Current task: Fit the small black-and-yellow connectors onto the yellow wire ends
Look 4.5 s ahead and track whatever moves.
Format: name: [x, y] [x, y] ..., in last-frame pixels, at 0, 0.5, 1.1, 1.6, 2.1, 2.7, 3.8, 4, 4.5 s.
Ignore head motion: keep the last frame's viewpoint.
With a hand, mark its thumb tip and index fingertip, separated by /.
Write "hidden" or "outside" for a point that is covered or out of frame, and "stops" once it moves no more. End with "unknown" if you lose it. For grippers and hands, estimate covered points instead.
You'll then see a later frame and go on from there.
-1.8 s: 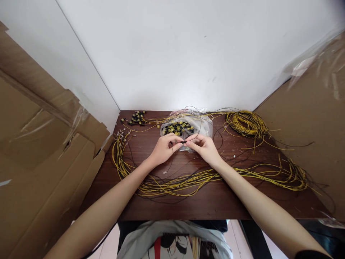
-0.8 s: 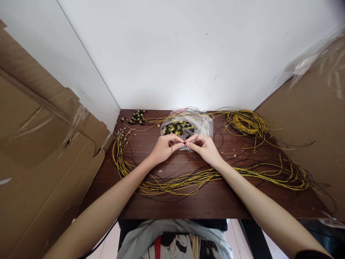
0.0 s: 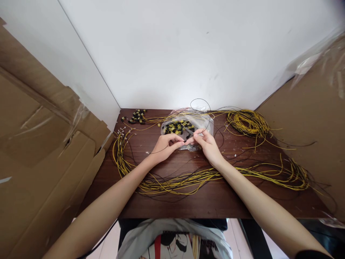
right hand: [193, 134]/[195, 136] [190, 137]/[191, 139] [189, 139]/[189, 139] [188, 141]/[189, 143] [190, 136]/[191, 139] [189, 139]/[190, 141] [187, 141]/[190, 144] [187, 141]/[189, 145] [189, 138]/[190, 142]

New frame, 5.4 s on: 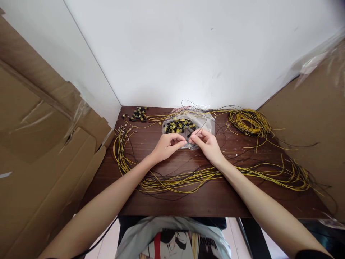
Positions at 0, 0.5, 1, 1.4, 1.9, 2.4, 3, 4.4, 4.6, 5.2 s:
left hand: [186, 142]/[187, 144] [188, 144]/[186, 145] [187, 144]/[186, 145] [188, 143]/[186, 144] [188, 144]/[186, 145] [187, 144]/[186, 145] [188, 144]/[186, 145] [184, 140]/[183, 131] [184, 138]/[182, 134] [185, 142]/[185, 138]
right hand: [191, 136]/[191, 138] [187, 140]/[188, 140] [190, 138]/[191, 138] [190, 137]/[191, 138] [188, 140]/[188, 140] [190, 137]/[191, 139] [188, 139]/[189, 141] stops

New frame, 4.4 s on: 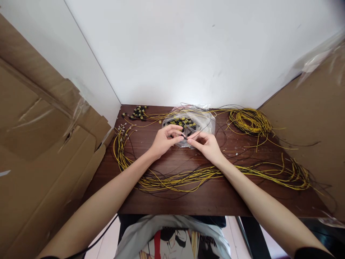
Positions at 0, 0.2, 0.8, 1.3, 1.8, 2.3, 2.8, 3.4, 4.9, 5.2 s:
thin black wire: [200, 130] [200, 130] [200, 133] [203, 139] [203, 140] [203, 140] [205, 135] [205, 134] [204, 131] [204, 131]
left hand: [185, 138]/[183, 130] [184, 137]/[182, 133] [185, 141]/[186, 137] [186, 141]/[185, 139] [187, 143]/[186, 140] [186, 145]/[185, 142] [184, 142]/[187, 140] [180, 136]/[182, 135] [182, 139]/[185, 138] [183, 139]/[185, 133]

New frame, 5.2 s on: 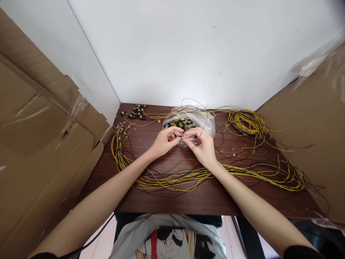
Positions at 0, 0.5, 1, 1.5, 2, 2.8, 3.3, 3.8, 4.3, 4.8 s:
thin black wire: [202, 132] [204, 134] [205, 135] [204, 135] [202, 129] [208, 139] [208, 140] [212, 142] stops
left hand: [181, 139]/[184, 133] [183, 140]/[182, 135] [184, 140]/[181, 138] [183, 142]/[180, 141] [182, 139]/[180, 139] [180, 137]/[182, 137] [181, 138]/[183, 138] [182, 139]/[185, 138] [184, 142]/[187, 139] [183, 142]/[188, 138]
right hand: [185, 139]/[185, 137] [185, 139]/[184, 137] [185, 140]/[183, 137] [183, 142]/[183, 142] [180, 144]/[180, 143] [181, 140]/[183, 138] [182, 140]/[183, 137] [182, 140]/[184, 137] [183, 140]/[186, 138] [183, 140]/[188, 137]

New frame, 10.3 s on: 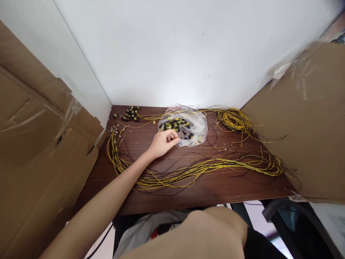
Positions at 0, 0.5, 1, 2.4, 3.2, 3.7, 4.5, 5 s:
small yellow connector piece: [178, 139] [178, 140] [176, 136] [174, 134] [175, 133] [176, 133] [175, 133] [166, 124]
left hand: [179, 140]/[177, 140] [179, 140]/[177, 141] [178, 137]/[176, 138] [175, 136]/[175, 134] [176, 135]/[175, 133] [177, 136]/[176, 134] [177, 135]/[176, 133] [169, 127]/[166, 125]

